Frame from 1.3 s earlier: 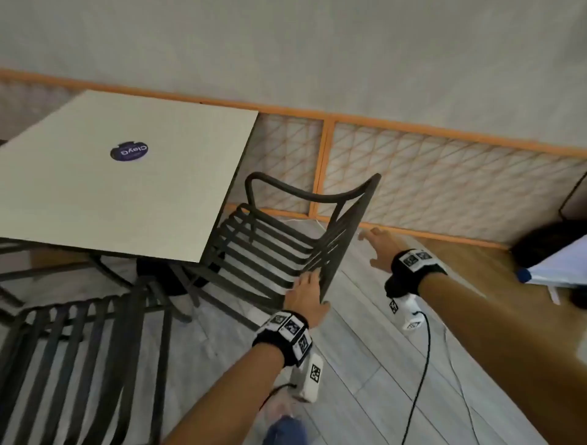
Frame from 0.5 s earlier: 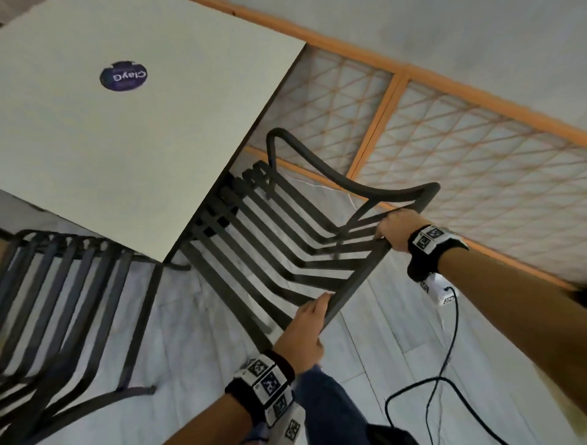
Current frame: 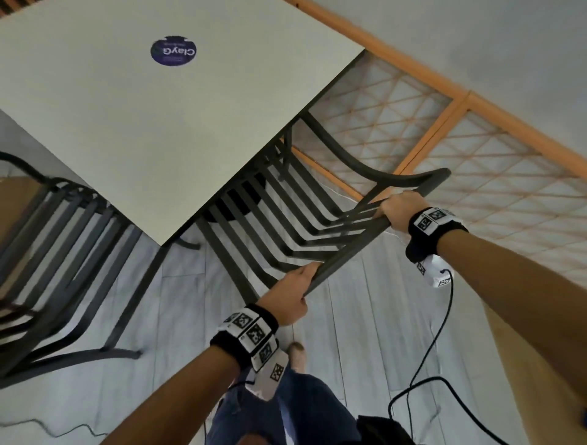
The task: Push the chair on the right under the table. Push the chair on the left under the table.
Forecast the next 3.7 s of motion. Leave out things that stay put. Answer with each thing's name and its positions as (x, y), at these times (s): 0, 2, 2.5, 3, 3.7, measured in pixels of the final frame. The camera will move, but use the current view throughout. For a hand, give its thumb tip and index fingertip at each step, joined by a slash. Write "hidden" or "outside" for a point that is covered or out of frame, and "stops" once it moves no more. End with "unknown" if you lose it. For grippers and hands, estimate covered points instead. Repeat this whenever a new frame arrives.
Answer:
dark slatted armchair: (312, 225) (268, 230) stops
dark slatted armchair: (60, 271) (60, 271) (60, 271) outside (12, 282)

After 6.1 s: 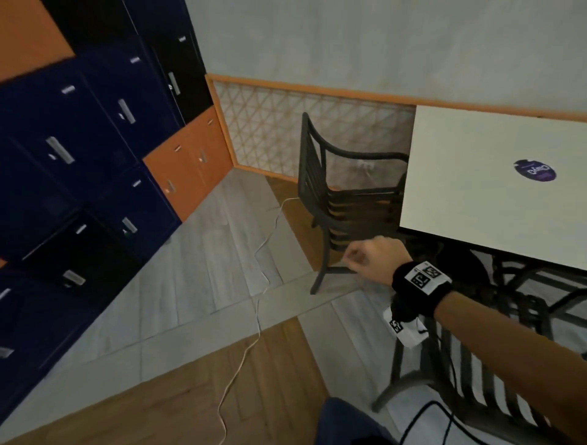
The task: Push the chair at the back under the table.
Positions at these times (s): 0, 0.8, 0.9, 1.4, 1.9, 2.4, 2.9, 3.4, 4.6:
dark slatted armchair: (344, 197) (327, 152) (324, 145) (326, 141) (327, 145) (329, 142) (346, 139) (364, 136) (361, 157)

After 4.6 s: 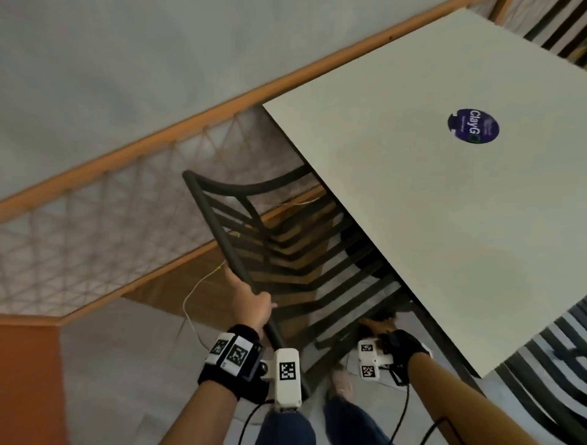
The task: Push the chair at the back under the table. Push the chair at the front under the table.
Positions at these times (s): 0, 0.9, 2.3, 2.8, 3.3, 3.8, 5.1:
dark slatted armchair: (546, 381) (546, 381) (546, 381) outside outside outside outside
left hand: (262, 297)/(228, 256) (261, 285)/(223, 244) outside/(573, 385) outside outside/(549, 393) (568, 413)/(534, 410) outside
right hand: (359, 320)/(374, 324) (355, 309)/(361, 316) outside outside outside outside outside

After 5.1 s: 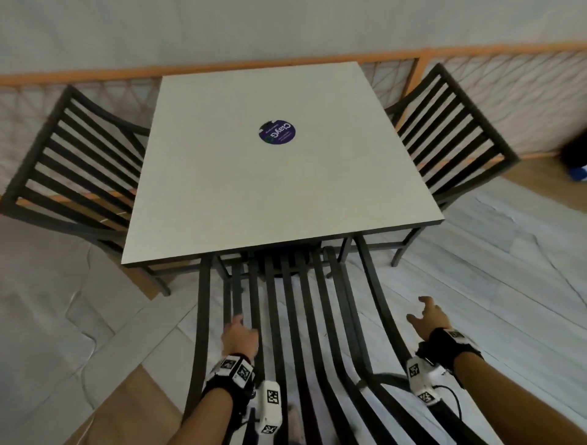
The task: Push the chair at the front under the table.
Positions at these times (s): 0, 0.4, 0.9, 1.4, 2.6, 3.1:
dark slatted armchair: (445, 151) (445, 151) (445, 151) (442, 148) (425, 150) (426, 151)
left hand: (252, 331)/(242, 315) (360, 269)/(355, 253) (496, 220)/(492, 205) (465, 190)/(459, 181) (463, 188)/(458, 182) (469, 187)/(456, 184)
right hand: (407, 316)/(421, 300) (509, 254)/(518, 238) (579, 178)/(578, 159) (509, 146)/(508, 127) (495, 146)/(499, 119) (497, 146)/(502, 122)

